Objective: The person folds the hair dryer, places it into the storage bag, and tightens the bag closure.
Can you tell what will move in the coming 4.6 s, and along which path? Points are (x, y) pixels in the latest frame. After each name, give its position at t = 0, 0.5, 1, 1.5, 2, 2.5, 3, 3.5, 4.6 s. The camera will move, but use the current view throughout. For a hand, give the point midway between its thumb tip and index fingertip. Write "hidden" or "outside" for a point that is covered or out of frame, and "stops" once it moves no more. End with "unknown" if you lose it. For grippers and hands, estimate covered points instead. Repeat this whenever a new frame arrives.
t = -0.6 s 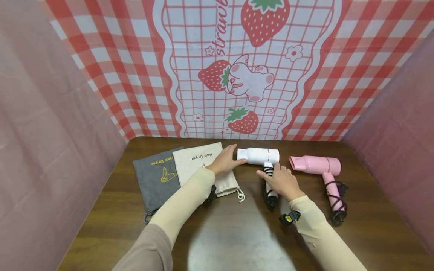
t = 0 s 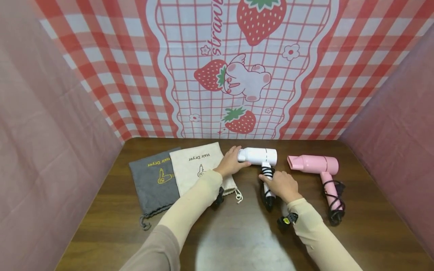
white folding hair dryer with black cord: (262, 160) (262, 159) (263, 159) (262, 156) (259, 153) (254, 151) (249, 150) (243, 152) (229, 161)
left hand: (249, 154) (249, 154) (250, 154) (248, 152) (246, 148) (241, 147) (236, 149) (230, 153) (215, 168)
right hand: (271, 178) (269, 182) (268, 182) (268, 179) (268, 175) (266, 169) (263, 169) (260, 170) (253, 179)

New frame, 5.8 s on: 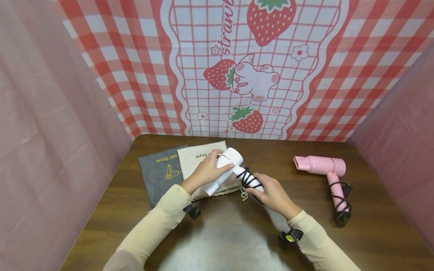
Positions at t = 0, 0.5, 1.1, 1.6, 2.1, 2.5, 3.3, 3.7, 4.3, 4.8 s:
white folding hair dryer with black cord: (231, 169) (230, 174) (228, 173) (229, 171) (228, 173) (230, 173) (235, 176) stops

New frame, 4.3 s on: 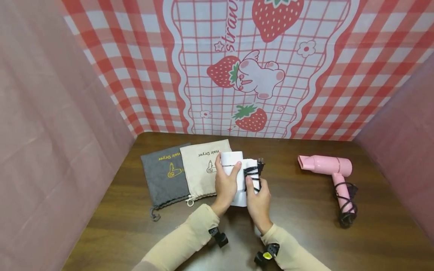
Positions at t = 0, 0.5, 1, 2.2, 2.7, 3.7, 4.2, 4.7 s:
left hand: (232, 157) (233, 159) (232, 159) (229, 158) (229, 160) (225, 173) (222, 185) (221, 189)
right hand: (254, 178) (255, 179) (254, 177) (254, 173) (255, 173) (261, 173) stops

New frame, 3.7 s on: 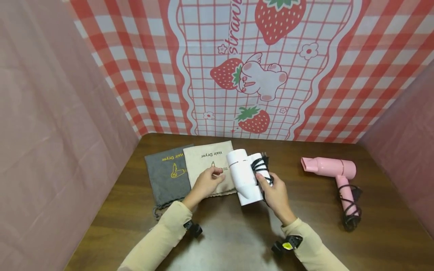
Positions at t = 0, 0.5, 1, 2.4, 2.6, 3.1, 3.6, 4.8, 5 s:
white folding hair dryer with black cord: (247, 176) (248, 176) (248, 175) (249, 179) (249, 179) (247, 182) (243, 185) (239, 198) (238, 198)
left hand: (228, 174) (224, 186) (223, 190) (223, 185) (223, 183) (224, 172) (225, 166) (234, 167) (238, 168)
right hand: (263, 174) (266, 174) (266, 174) (267, 176) (267, 177) (264, 178) (260, 182) (255, 192) (254, 193)

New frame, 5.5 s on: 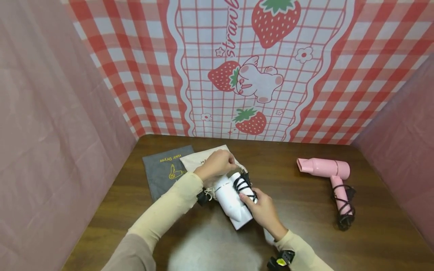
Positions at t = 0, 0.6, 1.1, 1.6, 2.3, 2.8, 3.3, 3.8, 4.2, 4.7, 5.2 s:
cream drawstring storage bag: (212, 166) (218, 170) (219, 172) (220, 172) (220, 172) (219, 172) (223, 175) stops
left hand: (239, 167) (241, 172) (233, 184) (233, 185) (233, 183) (235, 179) (241, 185) (240, 190) stops
right hand: (247, 192) (246, 190) (248, 192) (251, 193) (257, 194) (248, 188) (240, 184) (236, 189) (238, 201) (249, 194) (249, 182)

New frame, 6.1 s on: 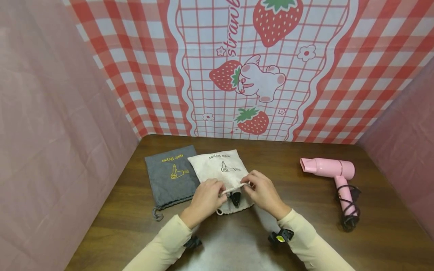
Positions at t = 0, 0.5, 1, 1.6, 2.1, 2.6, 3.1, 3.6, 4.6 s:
white folding hair dryer with black cord: (234, 197) (234, 197) (228, 193) (227, 187) (235, 194) (235, 178) (236, 170) (235, 175) hidden
cream drawstring storage bag: (223, 176) (223, 175) (222, 174) (222, 171) (227, 175) (228, 168) (227, 163) (227, 165) (227, 168)
left hand: (228, 193) (217, 194) (209, 191) (210, 183) (203, 190) (198, 170) (182, 163) (184, 157) (189, 163)
right hand: (247, 184) (261, 184) (253, 177) (247, 176) (261, 187) (277, 175) (299, 168) (292, 153) (299, 159)

